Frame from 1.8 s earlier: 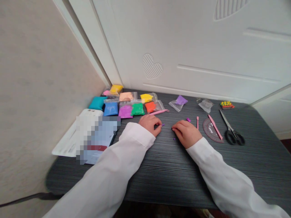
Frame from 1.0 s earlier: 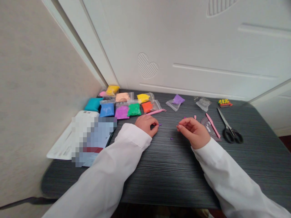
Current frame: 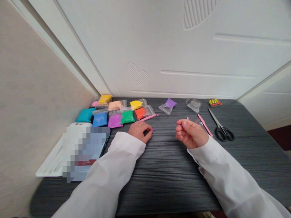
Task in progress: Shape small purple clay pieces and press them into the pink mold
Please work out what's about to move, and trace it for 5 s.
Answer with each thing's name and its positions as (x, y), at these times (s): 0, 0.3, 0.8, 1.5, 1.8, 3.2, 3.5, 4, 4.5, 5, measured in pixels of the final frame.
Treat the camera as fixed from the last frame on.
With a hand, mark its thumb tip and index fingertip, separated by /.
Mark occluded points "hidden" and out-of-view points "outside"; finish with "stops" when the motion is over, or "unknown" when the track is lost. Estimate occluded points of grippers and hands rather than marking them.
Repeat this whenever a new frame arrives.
tiny purple clay piece: (165, 143) (165, 143) (165, 143) (165, 143) hidden (161, 129) (159, 126) (160, 127) (158, 127) (160, 131)
tiny purple clay piece: hidden hidden hidden (184, 123) hidden hidden (180, 123) (179, 124) (177, 125) (175, 127)
left hand: (152, 131)/(152, 131) (151, 131)/(151, 131) (151, 132)/(151, 132) (161, 140)/(162, 136) (167, 145)/(168, 141) (160, 129)/(160, 130) (159, 128)/(159, 125) (160, 129)/(159, 128) (158, 128)/(157, 126) (160, 132)/(160, 130)
right hand: (182, 123)/(179, 123) (192, 119)/(190, 129) (191, 120)/(189, 128) (187, 120)/(182, 123) (187, 120)/(183, 122) (189, 117)/(188, 129) (183, 125)/(178, 121) (183, 124)/(180, 124) (182, 125)/(178, 124) (178, 128)/(174, 129)

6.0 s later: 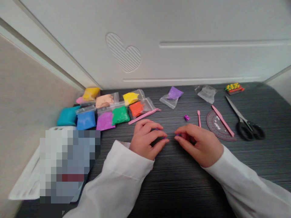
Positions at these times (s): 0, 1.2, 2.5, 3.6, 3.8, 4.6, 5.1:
left hand: (168, 140)/(167, 136) (156, 130)/(156, 129) (169, 123)/(165, 125) (176, 130)/(165, 127) (170, 130)/(168, 128) (166, 129)/(164, 127) (173, 123)/(162, 124)
right hand: (177, 139)/(174, 135) (176, 142)/(173, 135) (196, 123)/(188, 119) (192, 124)/(186, 120) (194, 123)/(187, 120) (194, 123)/(188, 120) (226, 106)/(216, 103)

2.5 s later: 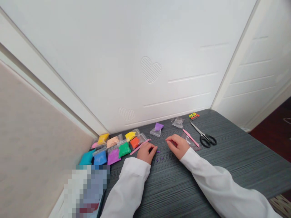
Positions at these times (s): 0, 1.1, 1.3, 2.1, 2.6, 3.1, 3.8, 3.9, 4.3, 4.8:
pink plastic sculpting knife: (191, 138) (191, 138) (191, 138) (191, 138) (191, 138) (191, 138) (191, 138) (191, 138) (188, 134) (181, 131)
left hand: (157, 147)/(156, 150) (163, 151)/(156, 152) (159, 152)/(158, 151) (157, 152)/(156, 152) (160, 147)/(154, 150) (156, 147)/(151, 149) (158, 147)/(152, 149) (158, 147)/(152, 149) (155, 146)/(152, 149) (153, 146)/(152, 147)
right hand: (169, 142)/(166, 141) (168, 143)/(165, 142) (169, 143)/(166, 142) (169, 142)/(166, 142) (180, 129)/(178, 128) (186, 124)/(185, 124) (185, 125)/(184, 125) (186, 128)/(186, 127) (189, 135)/(191, 135) (181, 132)/(183, 133)

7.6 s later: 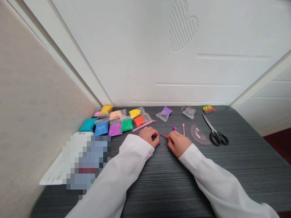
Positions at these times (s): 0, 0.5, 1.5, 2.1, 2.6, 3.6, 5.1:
pink plastic sculpting knife: (166, 137) (167, 138) (200, 132) stops
tiny purple clay piece: hidden hidden (164, 134) (164, 134) (166, 134) (171, 133) (172, 133)
left hand: (158, 136)/(158, 137) (155, 134)/(155, 134) (151, 134)/(154, 131) (151, 133)/(153, 132) (154, 135)/(152, 135) (152, 134)/(152, 133) (151, 135)/(150, 134)
right hand: (170, 140)/(168, 139) (169, 140)/(168, 140) (198, 130)/(200, 130) (172, 135)/(168, 132) (164, 134)/(163, 135) (173, 133)/(172, 136) (174, 133)/(173, 135)

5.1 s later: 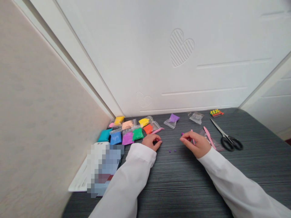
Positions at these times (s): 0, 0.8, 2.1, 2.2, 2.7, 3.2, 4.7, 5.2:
tiny purple clay piece: (181, 139) (180, 140) (180, 138) (180, 138) (179, 142) (178, 144) (178, 146) (181, 151)
right hand: (183, 139)/(182, 141) (181, 140)/(183, 142) (182, 140)/(180, 138) (182, 140)/(180, 138) (181, 143)/(181, 143) (179, 145)/(182, 147) (179, 147)/(180, 148) (180, 153)/(182, 152)

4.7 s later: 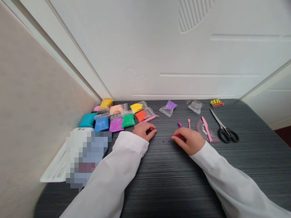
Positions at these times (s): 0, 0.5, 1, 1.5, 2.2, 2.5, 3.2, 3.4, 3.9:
tiny purple clay piece: (173, 137) (176, 142) (174, 142) (172, 143) (174, 138) stops
right hand: (174, 138)/(175, 138) (174, 144)/(177, 143) (174, 145)/(175, 143) (173, 147)/(172, 143) (176, 139)/(175, 137) (176, 138)/(175, 137) (177, 137)/(172, 134) (176, 134)/(169, 131) (171, 135)/(174, 133)

